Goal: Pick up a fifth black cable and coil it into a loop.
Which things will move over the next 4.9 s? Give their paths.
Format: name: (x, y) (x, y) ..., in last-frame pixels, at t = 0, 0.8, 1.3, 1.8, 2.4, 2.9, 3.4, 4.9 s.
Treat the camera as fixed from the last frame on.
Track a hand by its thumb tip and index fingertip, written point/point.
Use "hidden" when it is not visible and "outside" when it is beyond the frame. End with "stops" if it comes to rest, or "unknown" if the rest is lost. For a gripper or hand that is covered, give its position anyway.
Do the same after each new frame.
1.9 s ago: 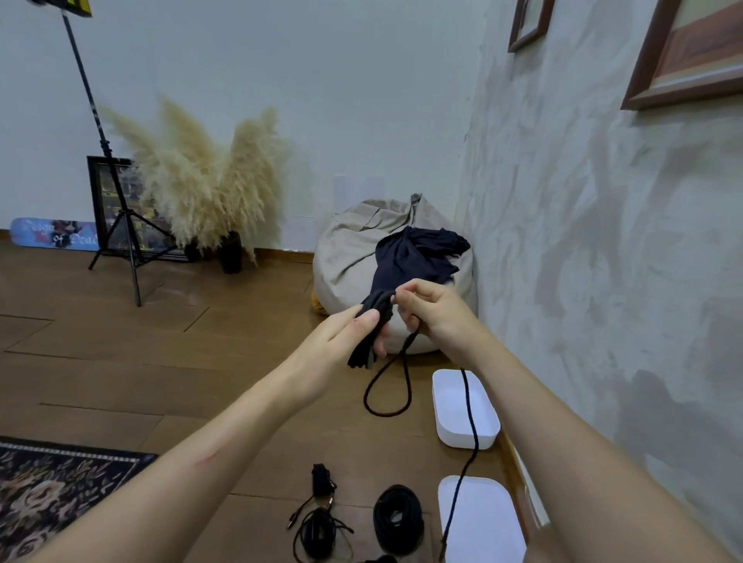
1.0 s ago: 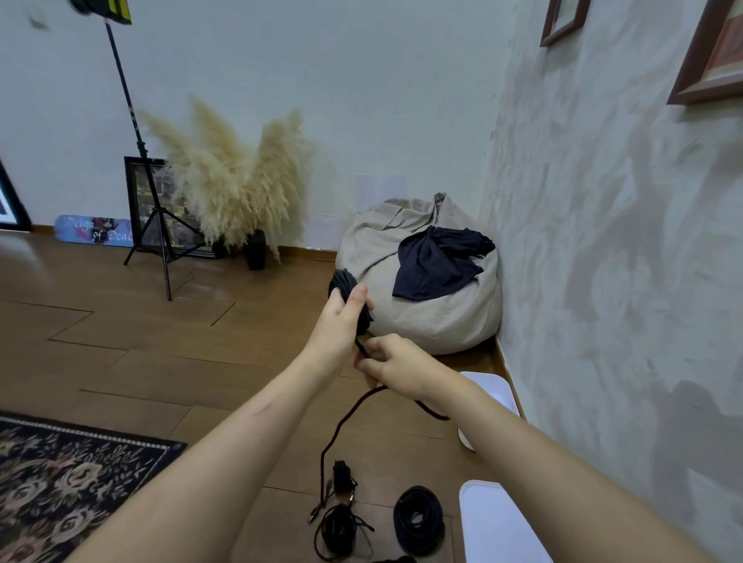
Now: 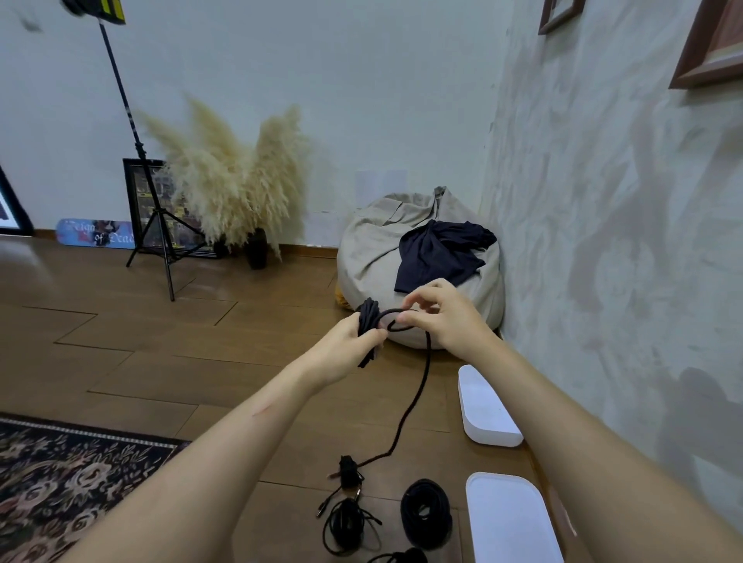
black cable with metal plug: (368, 327) (370, 320) (353, 303) (322, 295) (383, 315) (408, 324) (399, 313) (397, 330)
left hand: (386, 328)/(385, 333) (387, 322)/(386, 326) (374, 308)/(371, 310) (344, 295)/(338, 305) (399, 314)/(400, 324) (421, 314)/(422, 339) (414, 301)/(423, 316) (416, 333)/(417, 339)
right hand: (395, 315)/(401, 312) (399, 314)/(397, 331) (408, 324)/(406, 316) (438, 305)/(434, 305) (411, 284)/(411, 291) (417, 281)/(421, 283) (414, 296)/(400, 298) (420, 313)/(414, 321)

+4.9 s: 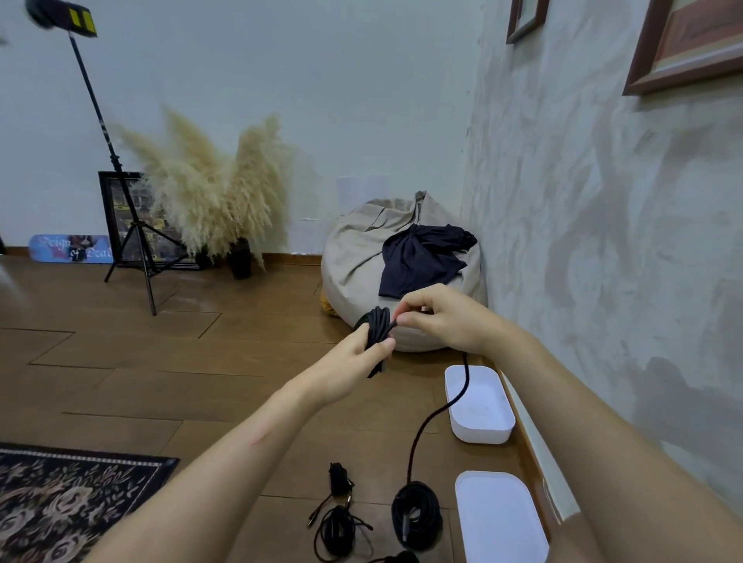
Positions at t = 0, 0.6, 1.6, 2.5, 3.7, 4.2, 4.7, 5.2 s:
black cable with metal plug: (376, 334) (383, 340) (391, 334) (373, 319) (364, 335) (366, 331) (389, 336) (389, 322)
left hand: (394, 336)/(396, 342) (397, 331)/(395, 356) (401, 321)/(403, 348) (379, 297)/(389, 324) (374, 313)/(378, 335) (380, 344)/(379, 341) (397, 361)/(412, 350) (395, 331)/(402, 326)
right hand: (398, 317)/(392, 325) (399, 310)/(401, 308) (408, 299)/(402, 304) (389, 303)/(379, 317) (378, 327)/(377, 341) (381, 318)/(374, 298) (400, 334)/(376, 310) (399, 317)/(379, 301)

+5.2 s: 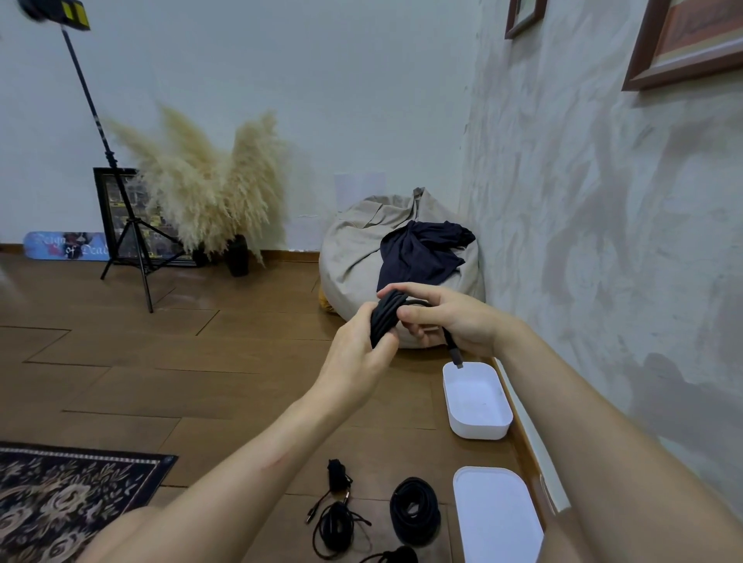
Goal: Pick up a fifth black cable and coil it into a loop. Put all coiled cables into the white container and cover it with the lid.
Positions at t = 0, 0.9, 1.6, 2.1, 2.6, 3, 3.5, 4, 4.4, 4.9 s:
black cable with metal plug: (387, 319) (354, 326) (361, 331) (364, 334) (369, 342) (373, 339) (372, 337) (372, 350) (377, 422) (377, 459)
left hand: (393, 328)/(399, 323) (355, 325)/(352, 331) (360, 335)/(358, 333) (364, 338)/(358, 338) (371, 346)/(361, 351) (371, 341)/(360, 343) (372, 336)/(364, 340) (377, 356)/(363, 356) (370, 422)/(379, 419) (366, 449)/(370, 443)
right hand: (397, 313)/(377, 298) (393, 316)/(410, 336) (384, 328)/(386, 330) (383, 334)/(376, 339) (381, 329)/(376, 343) (395, 333)/(389, 338) (393, 327)/(386, 331) (357, 344)/(373, 358) (378, 410)/(383, 407) (376, 445)/(380, 436)

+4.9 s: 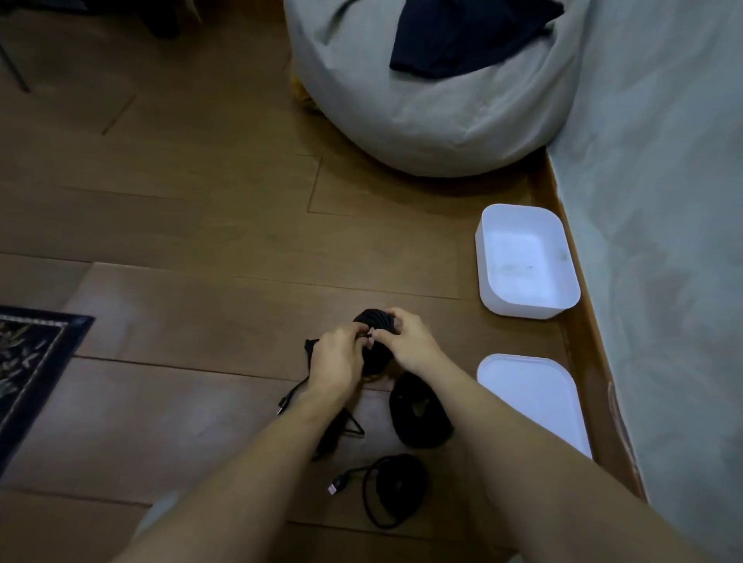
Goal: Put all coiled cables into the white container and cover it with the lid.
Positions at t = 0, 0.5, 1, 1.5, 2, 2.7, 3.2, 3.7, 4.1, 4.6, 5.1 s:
black cable with metal plug: (375, 341) (386, 359) (380, 368) (367, 386) stops
white plastic container: (527, 260) (527, 260) (527, 260) (527, 260) (527, 260) (527, 260) (523, 259) (461, 265) (395, 271) (381, 285) (382, 284)
left hand: (360, 337)/(367, 327) (347, 342)/(355, 344) (375, 356)/(363, 335) (374, 400)/(350, 352) (399, 365)/(379, 328) (509, 268)/(501, 242) (492, 242)/(480, 203) (419, 260)/(411, 227) (366, 298)/(345, 265) (335, 315)/(326, 297) (368, 386)/(345, 380)
right hand: (375, 331)/(382, 315) (398, 339)/(402, 334) (392, 350)/(398, 341) (378, 364)/(383, 356) (402, 354)/(401, 337) (539, 294)/(562, 283) (529, 300)/(589, 286) (520, 293)/(522, 272) (446, 290)/(448, 266) (425, 314)/(428, 303) (379, 380)/(381, 364)

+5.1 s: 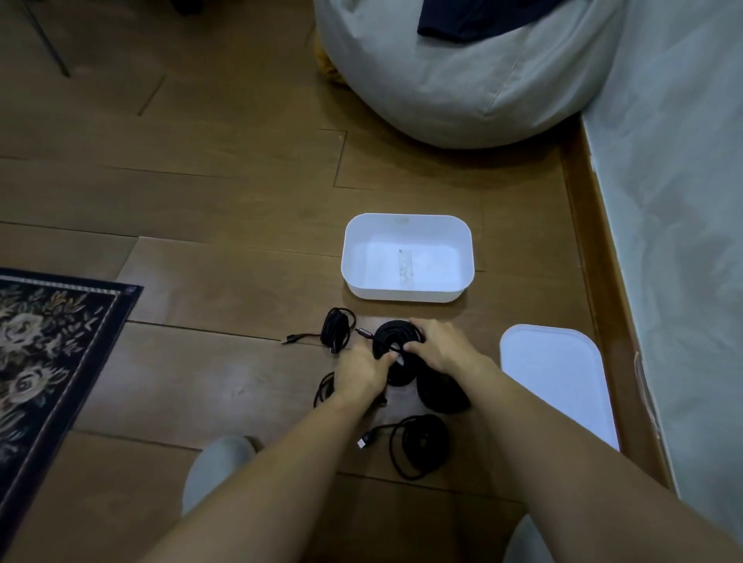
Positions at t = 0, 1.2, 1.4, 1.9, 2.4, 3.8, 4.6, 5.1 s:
black cable with metal plug: (397, 351) (393, 275) (386, 253) (389, 257) (386, 259) (377, 253) stops
large thick black cable coil: (442, 385) (442, 385) (442, 385) (442, 385) (442, 385) (447, 375) (446, 345) (442, 262)
left hand: (394, 350)/(372, 345) (384, 264)/(369, 249) (376, 243)/(366, 232) (379, 254)/(372, 237) (373, 256)/(365, 242) (440, 364)/(424, 347) (427, 332)/(423, 323) (421, 248)/(413, 239)
right hand: (404, 345)/(406, 331) (406, 270)/(413, 243) (402, 247)/(405, 228) (402, 251)/(405, 238) (397, 255)/(404, 240) (463, 366)/(476, 340) (463, 341)/(465, 319) (458, 256)/(469, 234)

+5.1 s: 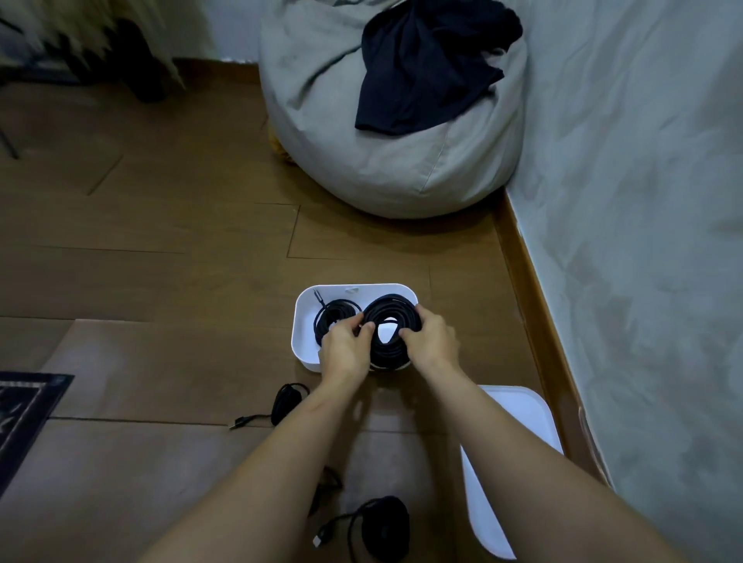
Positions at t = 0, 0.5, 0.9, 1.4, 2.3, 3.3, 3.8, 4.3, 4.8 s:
large thick black cable coil: (390, 331) (382, 326) (373, 326) (376, 326) (380, 321) stops
small black USB cable bundle: (287, 403) (287, 403) (287, 403) (287, 403) (291, 406) (288, 411) (294, 349) (340, 341) (332, 341)
left hand: (367, 320)/(360, 310) (366, 316)/(360, 309) (359, 317)/(350, 311) (362, 328)/(351, 315) (249, 428)/(241, 415) (271, 412)/(269, 410) (274, 354)/(272, 348) (326, 337)/(328, 342) (318, 332)/(316, 321)
right hand: (404, 326)/(413, 303) (394, 327)/(402, 307) (387, 326)/(394, 307) (387, 326)/(393, 301) (300, 414)/(310, 391) (276, 407)/(284, 394) (298, 350)/(299, 330) (347, 333)/(349, 319) (338, 331)/(340, 324)

